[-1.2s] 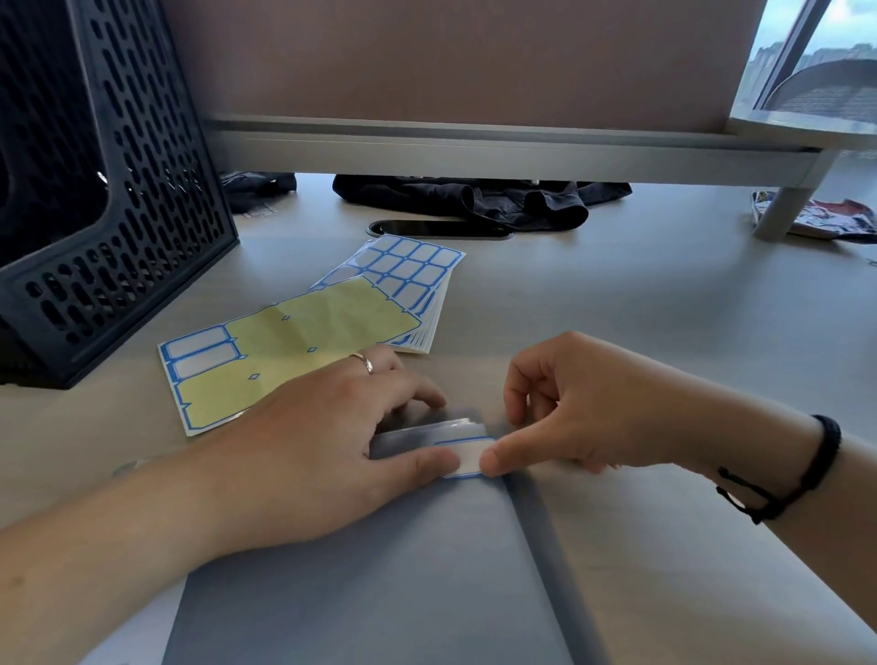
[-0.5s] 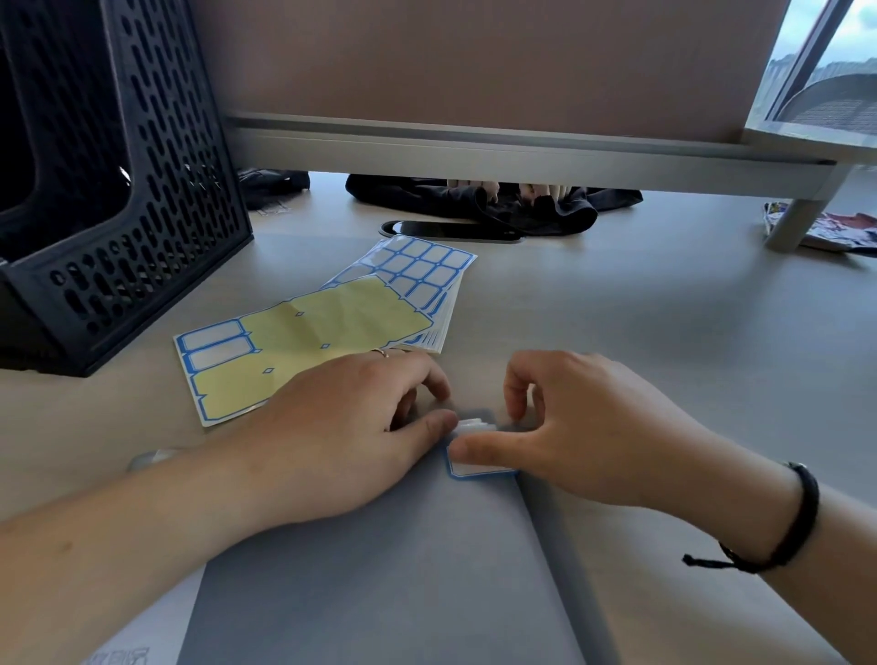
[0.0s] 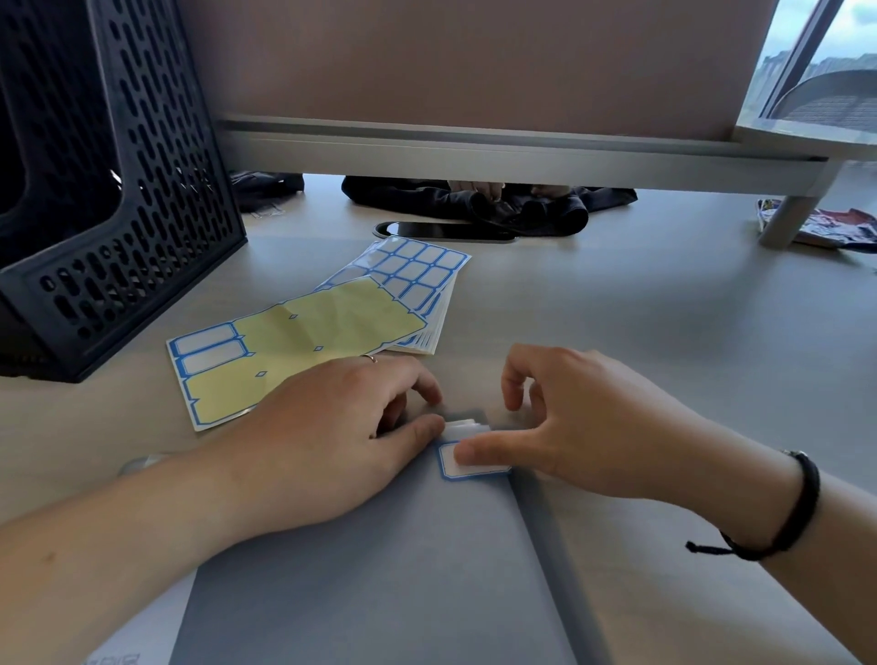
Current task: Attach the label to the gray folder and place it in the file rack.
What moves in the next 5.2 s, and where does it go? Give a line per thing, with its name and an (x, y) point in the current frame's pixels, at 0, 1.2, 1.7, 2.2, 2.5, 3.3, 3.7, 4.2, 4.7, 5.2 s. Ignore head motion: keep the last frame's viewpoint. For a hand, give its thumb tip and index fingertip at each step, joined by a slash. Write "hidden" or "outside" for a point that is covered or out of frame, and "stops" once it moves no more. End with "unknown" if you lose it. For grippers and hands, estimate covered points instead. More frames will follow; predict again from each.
gray plastic folder: (384, 590) (384, 590) (384, 590) (339, 627) (339, 634) (125, 420) outside outside outside outside
left hand: (443, 417)/(442, 405) (468, 452)/(449, 408) (394, 422)/(398, 404) (160, 585)/(119, 497) (2, 661)/(48, 589) unknown
right hand: (445, 455)/(515, 409) (476, 468)/(518, 419) (477, 495)/(506, 442) outside outside unknown

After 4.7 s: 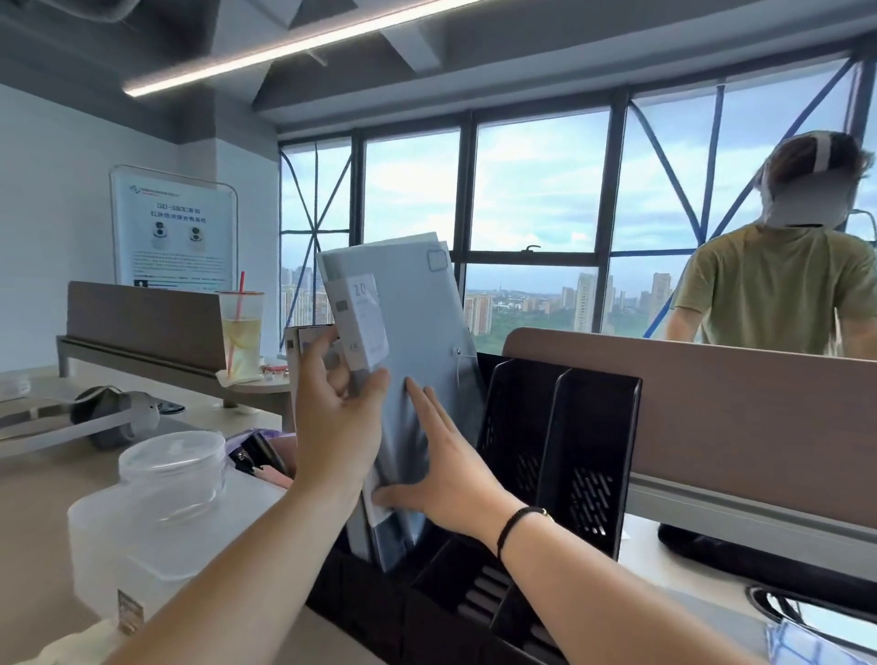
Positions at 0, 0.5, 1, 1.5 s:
gray plastic folder: (408, 391) (424, 429) (422, 445) (422, 444)
left hand: (382, 373)/(353, 330) (400, 430)/(339, 357) (403, 469)/(340, 395) (397, 456)/(351, 392)
right hand: (372, 499)/(411, 372) (377, 561)/(419, 439) (392, 568)/(422, 477) (390, 585)/(427, 480)

